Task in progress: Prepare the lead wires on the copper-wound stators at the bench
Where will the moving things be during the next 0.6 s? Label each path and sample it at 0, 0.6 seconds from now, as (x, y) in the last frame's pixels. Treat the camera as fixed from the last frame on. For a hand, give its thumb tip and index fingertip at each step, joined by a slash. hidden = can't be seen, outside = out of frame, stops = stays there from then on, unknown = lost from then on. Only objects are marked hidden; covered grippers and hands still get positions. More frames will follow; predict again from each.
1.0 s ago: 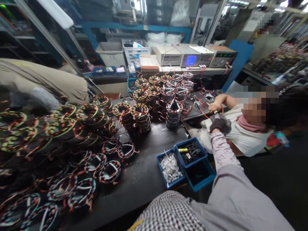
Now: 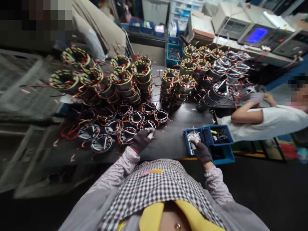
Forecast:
left hand: (152, 133)/(154, 131) (189, 129)/(192, 125)
right hand: (192, 144)/(188, 142) (206, 151)/(203, 149)

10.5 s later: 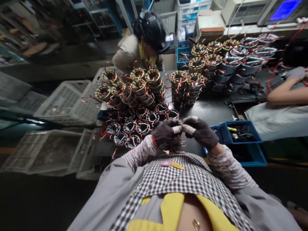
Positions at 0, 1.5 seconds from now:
copper-wound stator with white-sleeved lead wires: (174, 130) (188, 123)
left hand: (185, 128)/(181, 127) (192, 128)/(188, 123)
right hand: (186, 127)/(186, 124) (197, 124)/(196, 120)

